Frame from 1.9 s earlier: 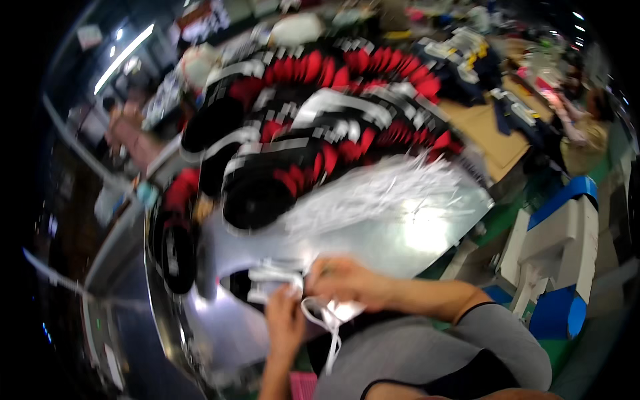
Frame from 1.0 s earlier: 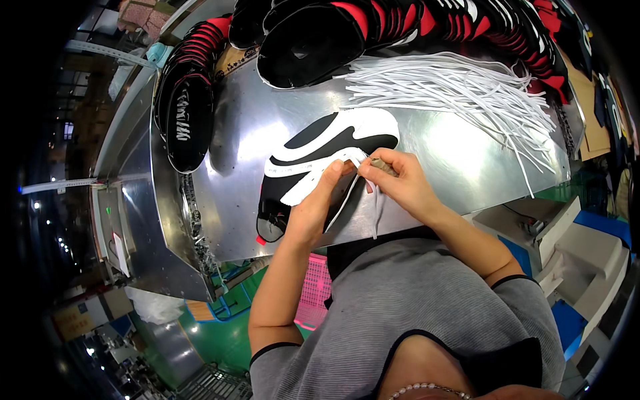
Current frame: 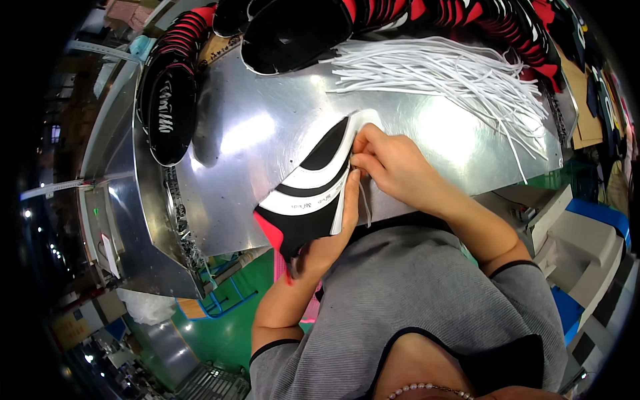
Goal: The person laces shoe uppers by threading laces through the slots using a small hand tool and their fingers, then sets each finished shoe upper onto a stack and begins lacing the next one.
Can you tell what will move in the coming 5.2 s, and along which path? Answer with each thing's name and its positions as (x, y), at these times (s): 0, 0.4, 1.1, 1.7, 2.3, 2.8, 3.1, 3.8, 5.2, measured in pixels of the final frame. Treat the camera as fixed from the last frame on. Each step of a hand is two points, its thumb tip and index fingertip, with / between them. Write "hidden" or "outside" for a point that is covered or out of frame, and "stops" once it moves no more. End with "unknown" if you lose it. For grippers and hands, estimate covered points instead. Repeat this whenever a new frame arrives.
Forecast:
black and white shoe upper: (312, 190) (305, 161) (296, 135) (314, 155) (321, 156) stops
white shoelace: (363, 190) (342, 188) (335, 159) (350, 147) (349, 132) (356, 132) (357, 136) (350, 129) (309, 154)
small lacing awl: (362, 160) (394, 116) (360, 184) (369, 141) (352, 94) (361, 109) (371, 155) hidden (413, 128)
left hand: (351, 172)/(349, 155) (311, 153)/(320, 147) (310, 165)/(301, 157) (329, 171)/(320, 161) (328, 141)/(324, 142) (341, 146)/(329, 152) (336, 144)/(326, 150) (346, 159)/(346, 146) (231, 169)/(231, 168)
right hand: (356, 157)/(360, 152) (376, 135)/(375, 98) (344, 200)/(352, 203) (350, 153)/(351, 148) (330, 105)/(328, 112) (352, 118)/(363, 112) (366, 155)/(366, 143) (352, 146)/(356, 130) (390, 134)/(399, 123)

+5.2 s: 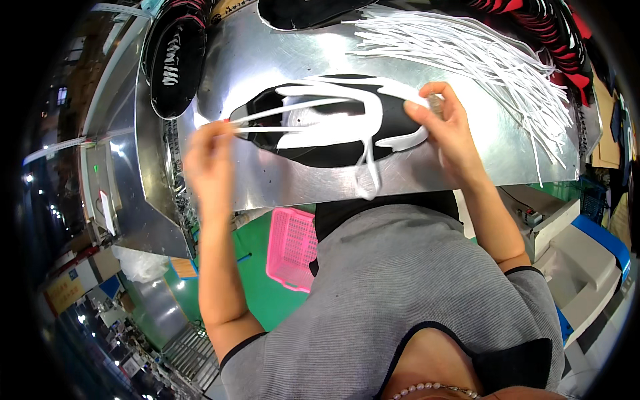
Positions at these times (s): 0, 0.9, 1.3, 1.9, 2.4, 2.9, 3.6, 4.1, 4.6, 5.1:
black and white shoe upper: (330, 120) (347, 111) (345, 121) (344, 122) (344, 126) (349, 131) (352, 125) (348, 116) (351, 112) (355, 124)
white shoelace: (315, 118) (390, 123) (384, 134) (392, 136) (378, 141) (390, 131) (376, 123) (380, 109) (382, 106) (386, 123)
small lacing awl: (434, 103) (418, 98) (392, 102) (400, 114) (391, 103) (382, 93) (389, 121) (393, 142) (391, 139) (409, 145)
left hand: (228, 128)/(228, 127) (352, 112)/(343, 98) (361, 102)/(360, 124) (362, 111)/(359, 114) (364, 126)/(366, 139) (364, 122)/(361, 110) (347, 163)/(341, 160) (358, 137)/(346, 129) (363, 137)/(355, 126) (363, 153)/(354, 144)
right hand: (408, 105)/(419, 96) (384, 104)/(376, 96) (373, 109)/(380, 84) (387, 113)/(391, 103) (375, 121)/(381, 115) (380, 94)/(378, 88) (381, 77)/(381, 66) (394, 142)/(397, 133) (394, 140)/(400, 131) (399, 147)/(404, 136)

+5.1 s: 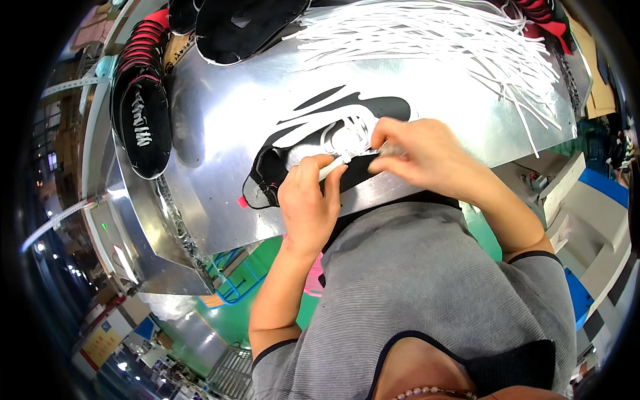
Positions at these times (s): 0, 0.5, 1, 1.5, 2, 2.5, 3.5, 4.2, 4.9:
black and white shoe upper: (325, 140) (319, 151) (319, 170) (319, 162) (317, 153) (316, 153) (307, 134) (309, 135) (320, 143)
white shoelace: (355, 132) (348, 174) (342, 165) (345, 168) (342, 146) (333, 144) (341, 127) (332, 116) (345, 142)
small lacing awl: (385, 150) (346, 152) (331, 128) (342, 149) (381, 119) (398, 118) (377, 138) (374, 146) (369, 157)
left hand: (341, 167)/(328, 161) (342, 184)/(335, 186) (321, 155)/(293, 145) (318, 160)/(295, 144) (311, 155)/(285, 131) (329, 180)/(307, 154) (330, 150)/(321, 137) (339, 147)/(320, 143) (347, 167)/(339, 164)
right hand: (374, 155)/(378, 141) (335, 159)/(325, 147) (318, 144)/(315, 137) (341, 154)/(343, 141) (364, 140)/(362, 117) (374, 141)/(376, 130) (363, 155)/(357, 146) (365, 146)/(371, 137) (362, 160)/(370, 149)

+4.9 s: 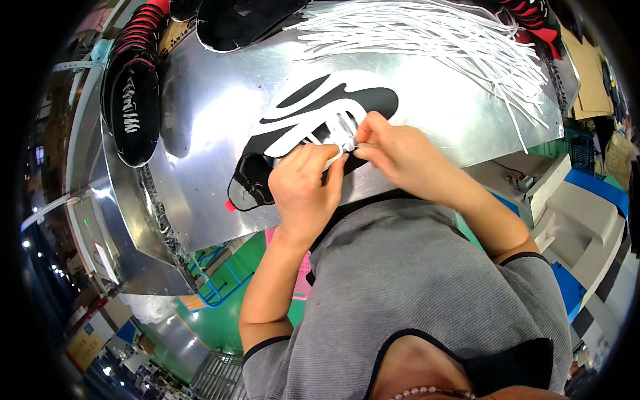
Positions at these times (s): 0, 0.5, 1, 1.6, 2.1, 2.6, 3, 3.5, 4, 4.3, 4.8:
black and white shoe upper: (315, 132) (311, 137) (292, 145) (313, 143) (307, 158) (304, 156) (307, 154) (309, 152) (304, 154) (303, 151) (304, 143)
white shoelace: (340, 132) (328, 144) (321, 152) (325, 152) (328, 151) (331, 152) (327, 155) (329, 147) (321, 157) (320, 157) (310, 142)
small lacing awl: (364, 148) (365, 151) hidden hidden (323, 115) (341, 128) (346, 120) (351, 109) (330, 131) (335, 155) (345, 206)
left hand: (341, 158)/(333, 154) (333, 161)/(329, 157) (320, 168)/(323, 160) (329, 170)/(325, 160) (309, 140)/(288, 126) (315, 143)/(294, 129) (316, 150)/(300, 129) (304, 150)/(290, 125) (308, 155)/(289, 121) (306, 153)/(292, 124) (286, 128)/(279, 116)
right hand: (357, 151)/(364, 140) (365, 147)/(369, 144) (334, 143)/(327, 131) unknown

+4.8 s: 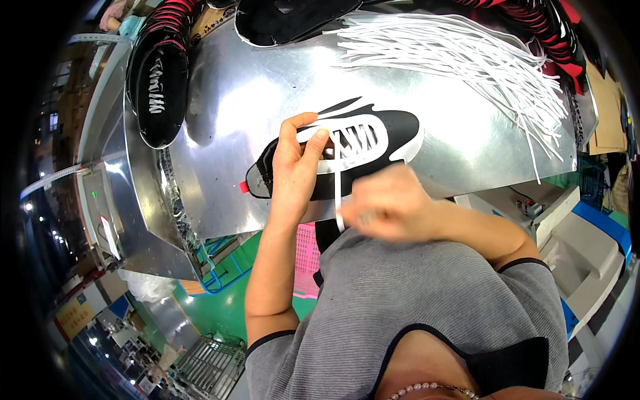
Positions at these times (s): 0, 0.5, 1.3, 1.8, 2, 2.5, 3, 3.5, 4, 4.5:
black and white shoe upper: (335, 148) (336, 150) (338, 154) (337, 142) (334, 144) (341, 157) (315, 185) (151, 116) (154, 101) (154, 101)
white shoelace: (345, 150) (351, 154) (352, 144) (351, 132) (344, 135) (362, 151) (337, 168) (149, 123) (146, 106) (146, 106)
small lacing awl: (370, 215) (373, 173) (375, 147) (379, 166) (378, 149) (374, 106) (370, 124) (390, 79) (369, 79) (398, 59)
black and white shoe upper: hidden hidden hidden hidden hidden hidden outside outside outside (248, 146)
white shoelace: hidden hidden hidden hidden hidden hidden hidden hidden (376, 79) (407, 99)
left hand: (320, 132)/(313, 118) (338, 182)/(329, 169) (347, 172)/(334, 160) (346, 171)/(337, 157) (350, 175)/(345, 159) (351, 190)/(341, 184) (294, 211)/(295, 189) (187, 76)/(168, 75) (250, 40)/(231, 32) (303, 162)/(301, 150)
right hand: (353, 224)/(345, 221) (357, 178)/(358, 175) (353, 156)/(357, 152) (371, 168)/(376, 164) (351, 162)/(358, 160) (372, 111)/(372, 104) (358, 132)/(356, 121) (383, 87)/(383, 72) (363, 84)/(366, 79) (379, 65)/(381, 61)

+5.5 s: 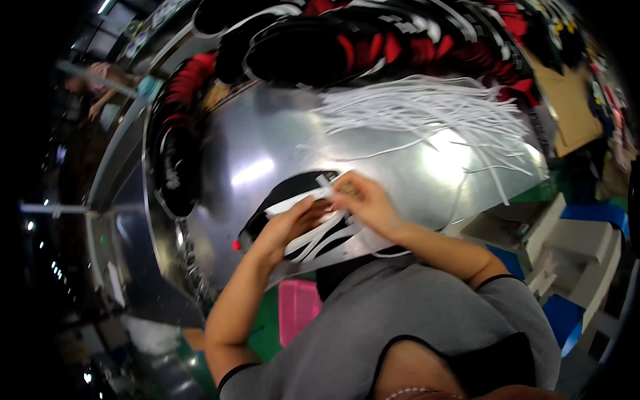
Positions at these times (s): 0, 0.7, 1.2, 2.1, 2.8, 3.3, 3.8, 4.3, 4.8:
small lacing awl: (348, 189) (356, 203) (353, 201) hidden (370, 185) (425, 233) (366, 181) (345, 172) (358, 195)
black and white shoe upper: (305, 218) (301, 211) (298, 210) (311, 227) (301, 180) (187, 162) (314, 204) (318, 199) (329, 192)
white shoelace: (330, 215) (352, 226) (356, 236) (357, 186) (364, 208) (295, 188) (359, 207) (345, 194) (346, 172)
left hand: (307, 200)/(323, 207) (322, 201)/(328, 197) (322, 205)/(329, 203) (300, 204)/(317, 214) (328, 205)/(322, 197) (198, 191)/(194, 182) (327, 218)/(321, 214) (336, 191)/(330, 197) (338, 200)/(331, 197)
right hand: (331, 199)/(330, 193) (340, 210)/(347, 191) (345, 204)/(347, 198) (350, 191)/(352, 159) (353, 195)/(355, 191) (421, 243)/(419, 236) (348, 194)/(345, 186) (334, 178)/(335, 166) (358, 197)/(364, 190)

